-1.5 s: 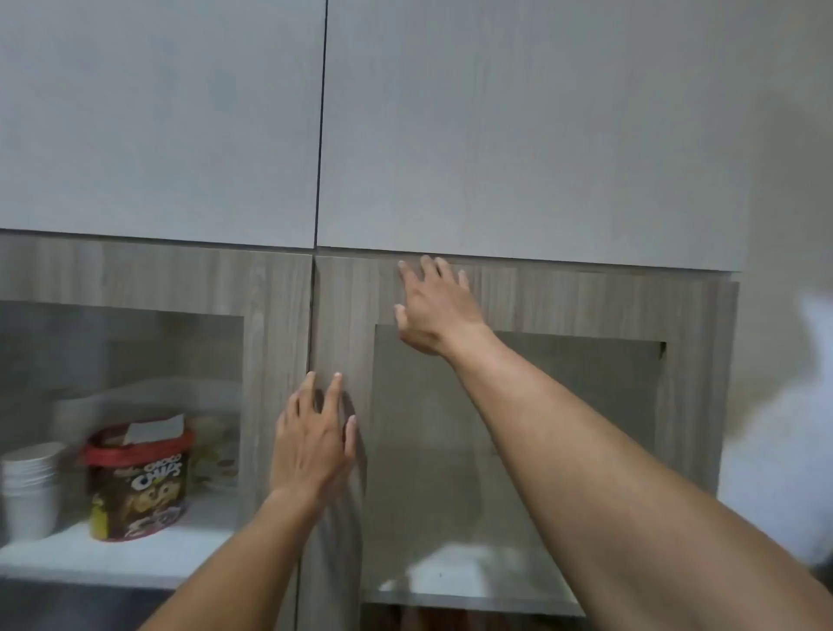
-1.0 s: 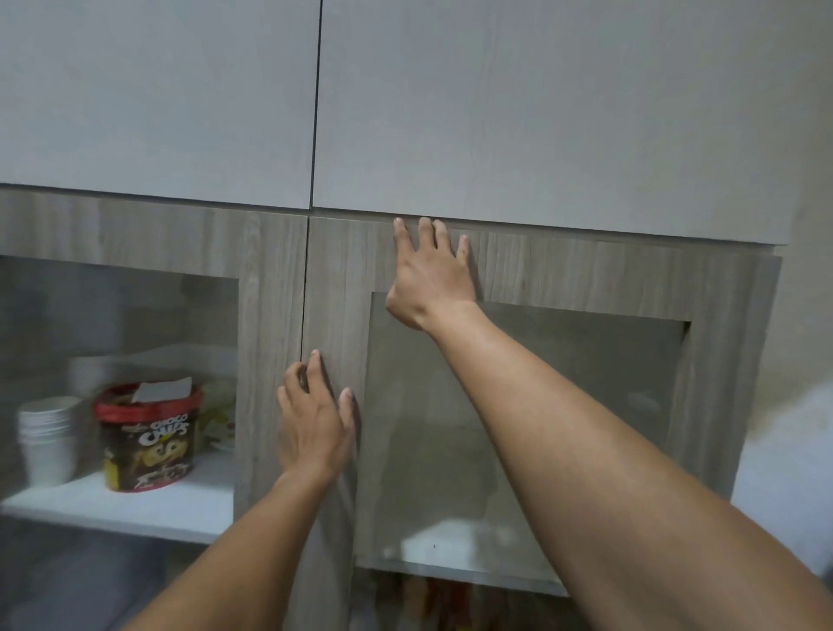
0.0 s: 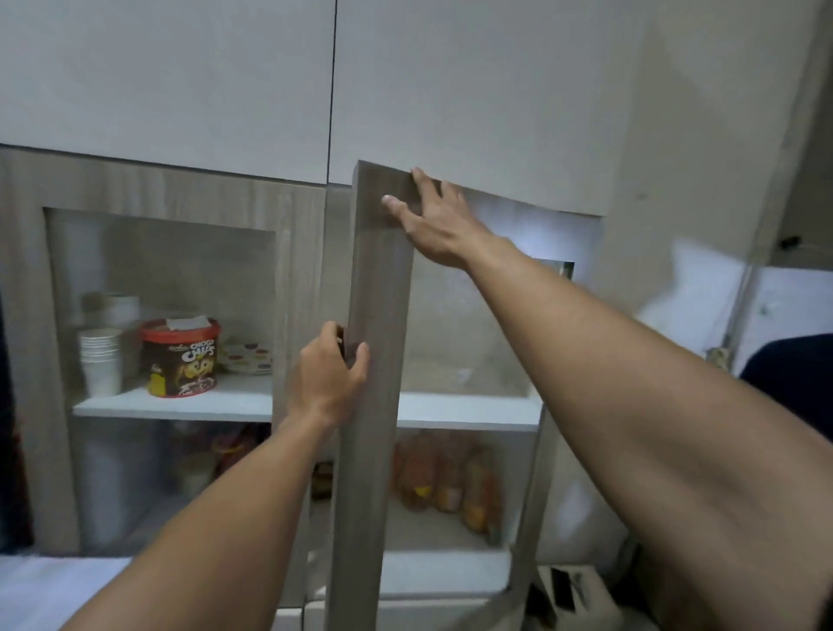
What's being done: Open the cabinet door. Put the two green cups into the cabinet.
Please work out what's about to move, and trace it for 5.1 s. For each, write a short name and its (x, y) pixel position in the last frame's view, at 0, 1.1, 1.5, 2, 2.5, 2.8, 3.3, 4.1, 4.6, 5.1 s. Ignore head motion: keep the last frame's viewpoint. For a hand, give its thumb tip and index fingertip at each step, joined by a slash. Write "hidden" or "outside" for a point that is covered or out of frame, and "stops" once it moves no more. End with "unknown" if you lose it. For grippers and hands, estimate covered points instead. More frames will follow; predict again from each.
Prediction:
wood-framed glass cabinet door: (456, 423) outside outside outside outside stops
left hand: (364, 341)/(348, 349) outside outside outside outside outside (500, 338)/(480, 290) (96, 430)/(43, 387) outside outside
right hand: (388, 196)/(420, 168) outside outside outside outside outside (560, 313)/(564, 266) (158, 388)/(169, 342) outside outside

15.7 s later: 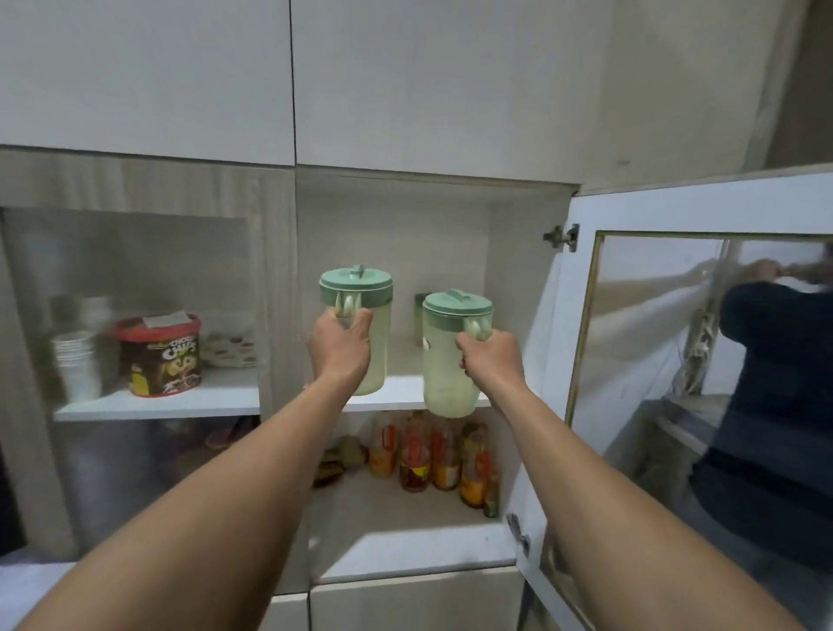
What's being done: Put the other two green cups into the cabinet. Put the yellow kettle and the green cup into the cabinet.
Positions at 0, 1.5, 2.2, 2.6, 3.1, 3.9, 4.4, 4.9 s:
green lidded cup: (454, 353) (407, 319) (396, 318) stops
green lidded cup: (357, 329) (367, 309) (360, 314) stops
left hand: (363, 309)/(365, 323) (370, 302)/(368, 309) (365, 309)/(362, 317) (371, 299)/(348, 298) (386, 275)/(371, 258) (168, 371)/(139, 344) outside unknown
right hand: (461, 340)/(464, 351) (406, 313)/(409, 318) (392, 309)/(396, 316) (390, 304)/(412, 302) (409, 285)/(423, 278) (224, 362)/(252, 318) outside unknown

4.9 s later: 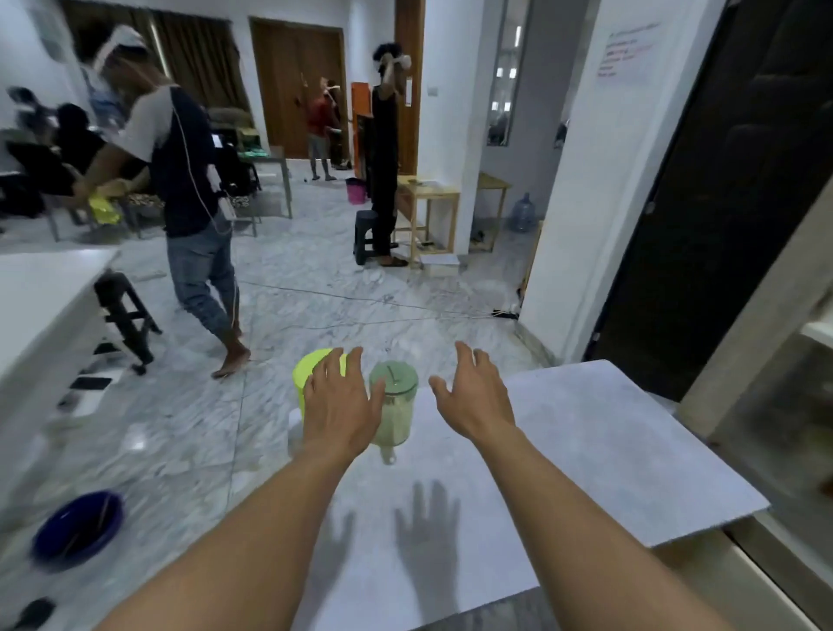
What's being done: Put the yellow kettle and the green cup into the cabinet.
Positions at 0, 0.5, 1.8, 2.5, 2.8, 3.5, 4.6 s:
green lidded cup: (393, 402) (393, 402) (477, 342) outside hidden hidden hidden
yellow plastic kettle: (314, 377) (314, 377) (374, 339) (812, 332) outside hidden hidden
left hand: (380, 382)/(356, 352) (346, 419)/(314, 424) (374, 309)/(364, 335) outside outside unknown
right hand: (437, 374)/(461, 343) (388, 418)/(411, 402) (475, 345)/(476, 353) outside unknown

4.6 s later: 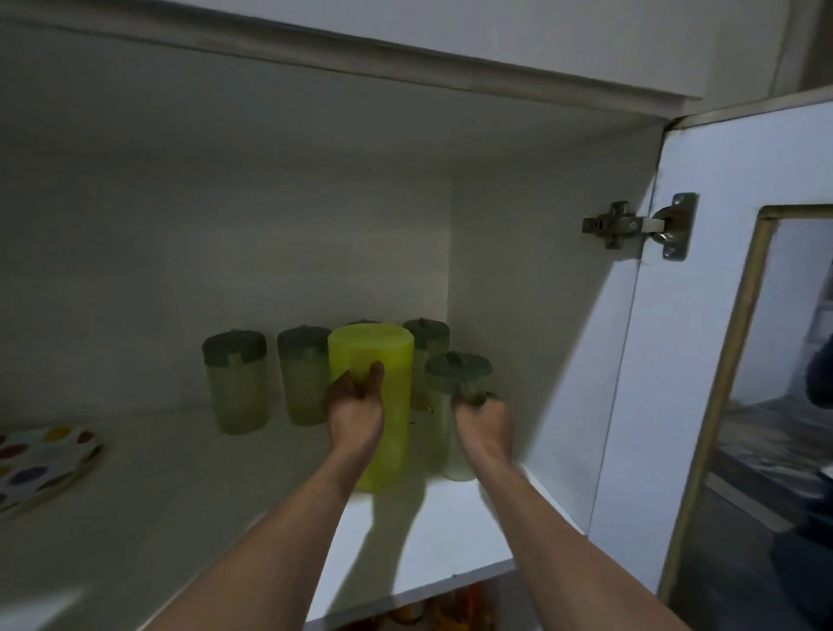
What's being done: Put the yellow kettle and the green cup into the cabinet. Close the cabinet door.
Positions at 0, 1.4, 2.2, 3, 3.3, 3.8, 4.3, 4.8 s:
wood-framed glass cabinet door: (735, 390) (735, 390) (735, 390) outside outside outside outside (394, 440)
green lidded cup: (458, 414) (447, 461) stops
yellow plastic kettle: (372, 403) (359, 454) stops
left hand: (376, 363)/(366, 400) (432, 351)/(406, 323) unknown
right hand: (459, 399)/(459, 408) (514, 427)/(538, 367) unknown

